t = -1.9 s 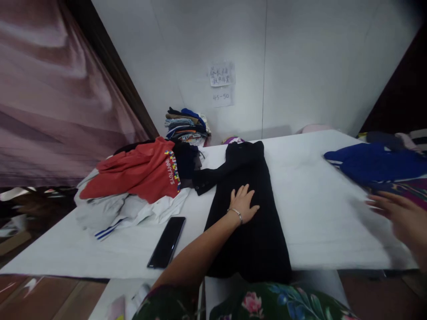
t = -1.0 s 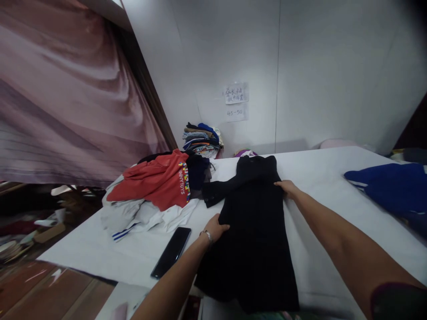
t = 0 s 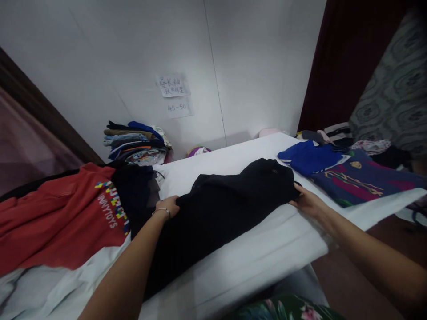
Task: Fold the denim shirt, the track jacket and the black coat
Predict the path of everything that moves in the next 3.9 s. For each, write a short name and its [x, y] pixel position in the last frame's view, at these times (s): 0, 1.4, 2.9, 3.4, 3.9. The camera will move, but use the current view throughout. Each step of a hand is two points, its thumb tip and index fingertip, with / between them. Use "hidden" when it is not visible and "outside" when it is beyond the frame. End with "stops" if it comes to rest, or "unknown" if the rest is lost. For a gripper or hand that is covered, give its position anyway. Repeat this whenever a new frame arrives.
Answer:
black coat: [220, 212] [238, 221] [231, 242] [228, 232] [229, 230]
left hand: [177, 208]/[180, 201] [208, 273]/[206, 259] [162, 223]/[152, 226] [159, 215]/[150, 212] unknown
right hand: [293, 186]/[290, 185] [286, 197]/[279, 187] [277, 170]/[282, 167] [276, 160]/[280, 153] [279, 163]/[281, 156]

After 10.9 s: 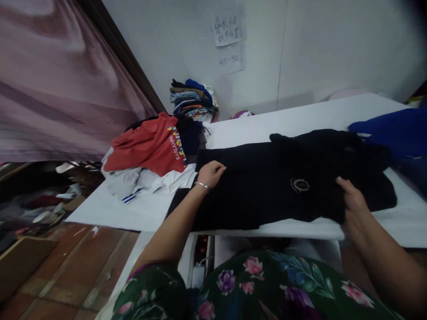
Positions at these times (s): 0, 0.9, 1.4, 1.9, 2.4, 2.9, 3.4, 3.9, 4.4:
black coat: [284, 182] [268, 180] [269, 180] [263, 182] [276, 181] [275, 183] [277, 184] [281, 181] [273, 166]
left hand: [225, 167]/[225, 169] [316, 175]/[315, 172] [310, 179]/[309, 177] [301, 175]/[300, 178] unknown
right hand: [333, 179]/[335, 176] [325, 176]/[322, 171] [324, 177]/[317, 176] [323, 178]/[319, 176] [324, 178]/[320, 176] [323, 180]/[319, 175] [353, 177]/[349, 169] [392, 177]/[397, 164] [358, 123]/[354, 119]

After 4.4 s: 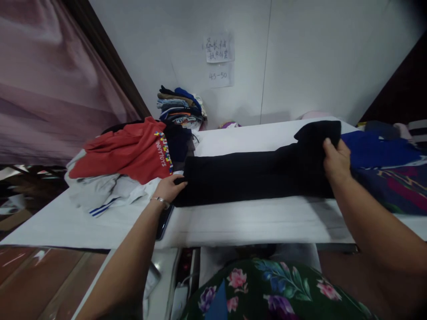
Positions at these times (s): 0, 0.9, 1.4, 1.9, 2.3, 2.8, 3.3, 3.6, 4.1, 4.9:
left hand: [186, 183]/[185, 179] [188, 178]/[183, 178] [188, 177]/[183, 177] [192, 176]/[184, 170] [223, 184]/[219, 172] [223, 184]/[218, 173] unknown
right hand: [325, 140]/[322, 136] [322, 180]/[325, 177] [308, 171]/[312, 172] [311, 170]/[307, 163] [272, 188]/[269, 174] [274, 184]/[270, 183] [270, 186]/[269, 187] [281, 179]/[280, 182] [270, 193]/[267, 197] [273, 169]/[272, 173]

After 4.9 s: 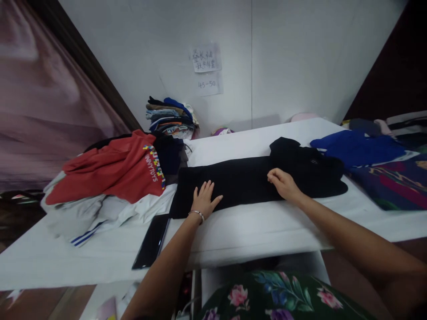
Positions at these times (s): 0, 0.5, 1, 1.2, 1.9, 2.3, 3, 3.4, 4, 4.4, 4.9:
right hand: [269, 176]/[269, 180] [249, 170]/[248, 171] [259, 160]/[257, 165] [253, 167]/[254, 169] [254, 167]/[254, 169] [250, 171]/[251, 172] [257, 163]/[258, 166] [252, 171]/[252, 172] [254, 167]/[254, 169] [257, 164]/[258, 167] [287, 173]/[285, 164]

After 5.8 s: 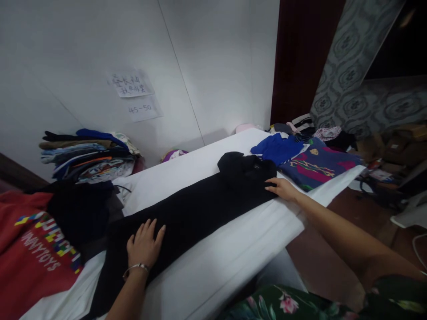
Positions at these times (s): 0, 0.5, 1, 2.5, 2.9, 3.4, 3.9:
right hand: [266, 188]/[264, 184] [273, 165]/[275, 168] [273, 169]/[274, 173] [267, 173]/[266, 174] [267, 168]/[267, 170] [319, 169]/[321, 178] unknown

